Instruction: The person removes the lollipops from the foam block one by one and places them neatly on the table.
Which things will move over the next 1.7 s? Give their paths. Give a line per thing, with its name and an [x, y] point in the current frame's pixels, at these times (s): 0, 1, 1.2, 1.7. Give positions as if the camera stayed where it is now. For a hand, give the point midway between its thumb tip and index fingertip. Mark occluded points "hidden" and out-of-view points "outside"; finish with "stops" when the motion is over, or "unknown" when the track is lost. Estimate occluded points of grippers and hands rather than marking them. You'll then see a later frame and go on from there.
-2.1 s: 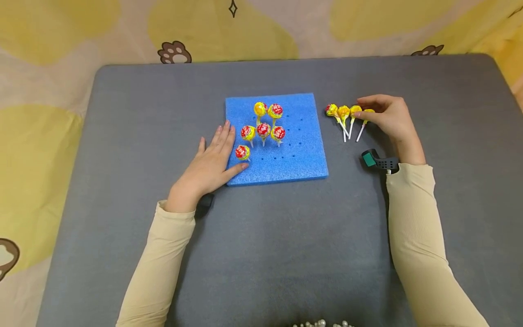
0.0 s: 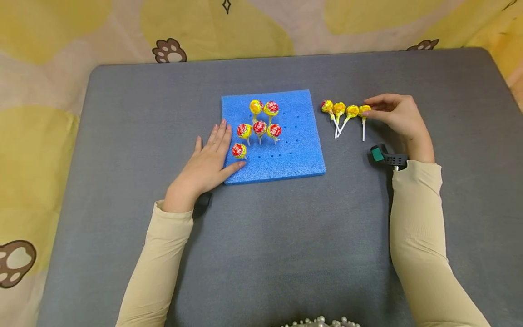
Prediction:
right hand: [360, 109] [363, 102] [363, 96] [319, 101]

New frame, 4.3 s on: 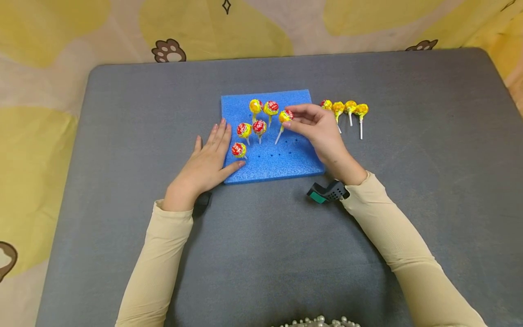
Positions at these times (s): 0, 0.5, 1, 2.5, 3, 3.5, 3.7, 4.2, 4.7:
yellow and red lollipop: [284, 120] [294, 112] [311, 108] [379, 95] [378, 109] [375, 111] stops
right hand: [281, 117] [293, 108] [311, 103] [380, 88] [379, 101] [375, 103] stops

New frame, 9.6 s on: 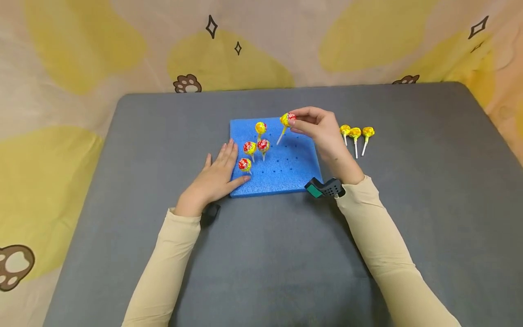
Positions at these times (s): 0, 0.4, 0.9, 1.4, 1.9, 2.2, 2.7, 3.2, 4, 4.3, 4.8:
yellow and red lollipop: [287, 123] [311, 122] [344, 109] [367, 112] [384, 124] [385, 126] [381, 128] [380, 130] [377, 132] stops
right hand: [287, 118] [312, 115] [349, 102] [372, 104] [389, 117] [391, 120] [386, 120] [385, 122] [380, 126] stops

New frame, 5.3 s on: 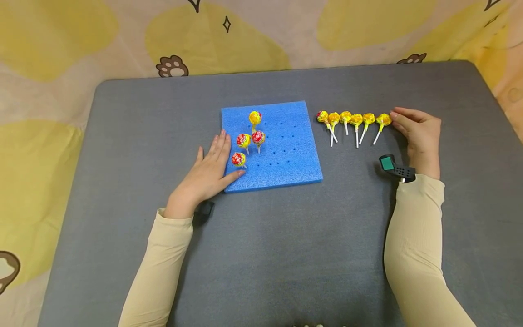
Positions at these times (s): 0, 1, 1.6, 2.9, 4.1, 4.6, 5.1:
right hand: [390, 111] [381, 115] [391, 107] [288, 125] [256, 139] [260, 137] unknown

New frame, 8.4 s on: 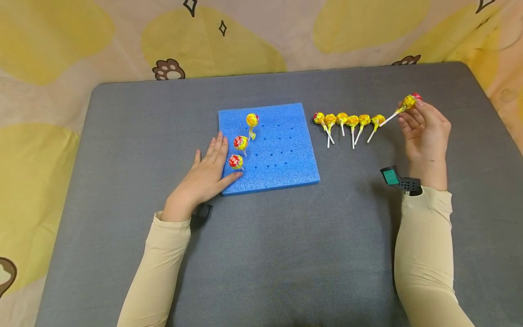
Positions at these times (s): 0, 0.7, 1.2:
yellow and red lollipop: [407, 104] [395, 125] [390, 128]
right hand: [412, 101] [399, 120] [393, 121]

